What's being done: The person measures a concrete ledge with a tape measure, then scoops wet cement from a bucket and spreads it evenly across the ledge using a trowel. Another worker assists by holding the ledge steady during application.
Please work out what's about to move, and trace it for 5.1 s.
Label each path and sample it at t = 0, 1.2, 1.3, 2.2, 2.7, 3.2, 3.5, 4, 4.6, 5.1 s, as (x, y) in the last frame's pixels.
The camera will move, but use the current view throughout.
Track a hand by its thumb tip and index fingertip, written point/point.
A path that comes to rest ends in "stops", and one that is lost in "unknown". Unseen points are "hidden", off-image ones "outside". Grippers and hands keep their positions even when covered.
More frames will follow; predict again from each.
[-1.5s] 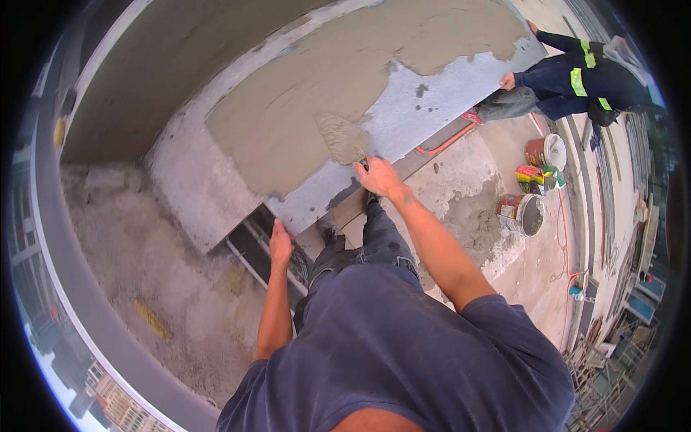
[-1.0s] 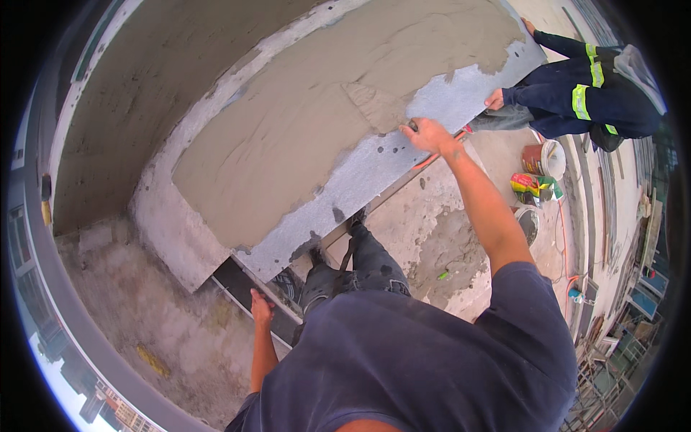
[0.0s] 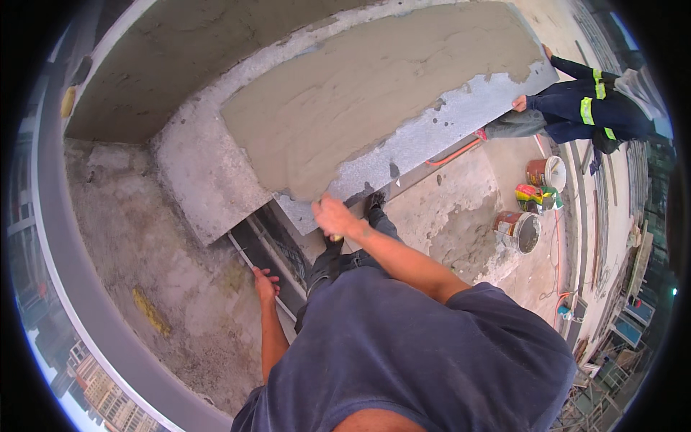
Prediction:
cement-coated pointed trowel: (310, 184) (518, 71) (518, 71) (499, 82) (508, 68) (410, 136) (430, 103) (440, 80) (299, 170) (274, 98)
left hand: (253, 264)/(269, 268) (296, 232)/(292, 249) (298, 231)/(293, 248) (306, 224)/(314, 239) (328, 251)/(338, 265) (321, 242)/(334, 256) (305, 247)/(322, 260) (299, 268)/(316, 272) (318, 262)/(337, 259) (323, 280)/(341, 276)
right hand: (316, 206)/(325, 211) (519, 76)/(520, 88) (520, 77)/(520, 90) (511, 94)/(510, 104) (516, 78)/(517, 92) (426, 145)/(426, 150) (440, 113)/(445, 116) (446, 89)/(447, 110) (321, 168)/(328, 157) (288, 93)/(301, 90)

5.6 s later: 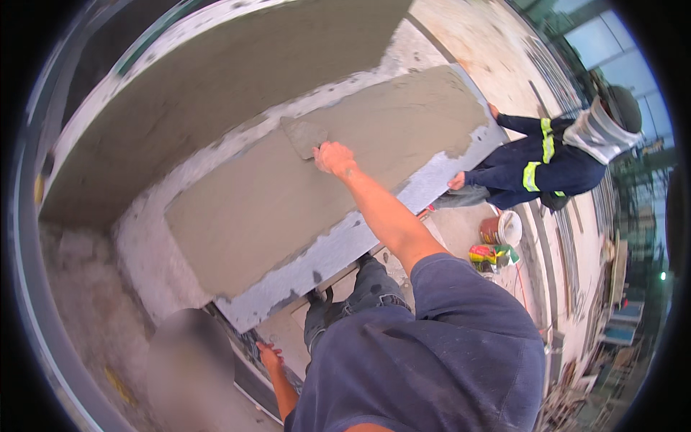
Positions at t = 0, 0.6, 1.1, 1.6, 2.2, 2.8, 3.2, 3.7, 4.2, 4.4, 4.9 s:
cement-coated pointed trowel: (306, 140) (426, 93) (471, 112) (447, 100) (477, 116) (462, 145) (428, 159) (343, 219) (298, 248) (255, 274) (218, 248)
left hand: (256, 341)/(273, 345) (287, 322)/(302, 339) (282, 299)/(295, 318) (281, 304)/(295, 323) (287, 288)/(305, 309) (303, 283)/(318, 307) (303, 303)/(319, 324) (285, 327)/(305, 341) (283, 367)/(305, 372) (287, 376)/(310, 378) (292, 375)/(316, 374)
right hand: (316, 150)/(326, 153) (437, 102)/(440, 108) (475, 118)/(473, 130) (455, 109)/(457, 123) (483, 123)/(481, 136) (472, 155)/(469, 159) (444, 171)/(443, 180) (366, 231)/(369, 234) (316, 266)/(325, 269) (267, 296)/(280, 299) (232, 250)/(249, 248)

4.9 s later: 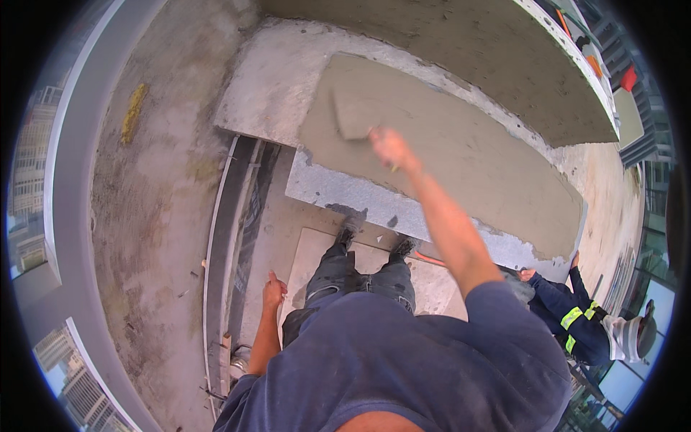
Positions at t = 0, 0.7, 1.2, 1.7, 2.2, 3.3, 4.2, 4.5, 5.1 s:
cement-coated pointed trowel: (354, 120) (310, 180) (500, 231) (483, 179) (568, 246) (406, 94) (511, 183) (404, 130) (415, 154)
left hand: (270, 270)/(285, 288) (269, 265)/(284, 282) (274, 228)/(277, 251) (313, 216)/(311, 242) (331, 224)/(323, 254) (273, 232)/(282, 256) (270, 223)/(277, 247) (274, 229)/(285, 251) (288, 269)/(302, 286)
right hand: (366, 134)/(374, 148) (328, 205)/(341, 209) (499, 240)/(494, 249) (487, 201)/(483, 209) (565, 248)/(560, 257) (404, 108)/(398, 130) (498, 185)/(497, 198) (430, 146)/(437, 152) (438, 171)/(444, 168)

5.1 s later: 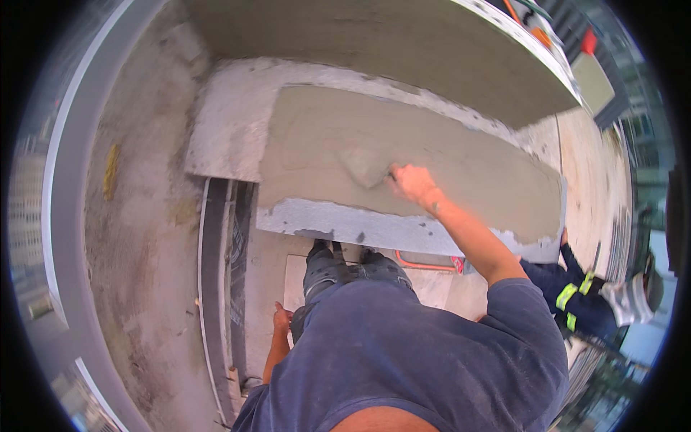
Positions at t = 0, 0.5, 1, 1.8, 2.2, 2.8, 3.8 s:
cement-coated pointed trowel: (367, 167) (491, 219) (434, 149) (501, 192) (388, 143) (345, 154) (463, 218)
left hand: (275, 298)/(292, 312) (286, 281)/(299, 299) (287, 267)/(299, 284) (274, 279)/(283, 300) (252, 273)/(265, 292) (234, 290)/(250, 308) (269, 260)/(272, 284)
right hand: (392, 179)/(399, 175) (498, 234)/(501, 232) (449, 169)/(450, 169) (497, 207)/(493, 213) (376, 165)/(370, 171) (365, 172)/(368, 172) (470, 245)/(475, 240)

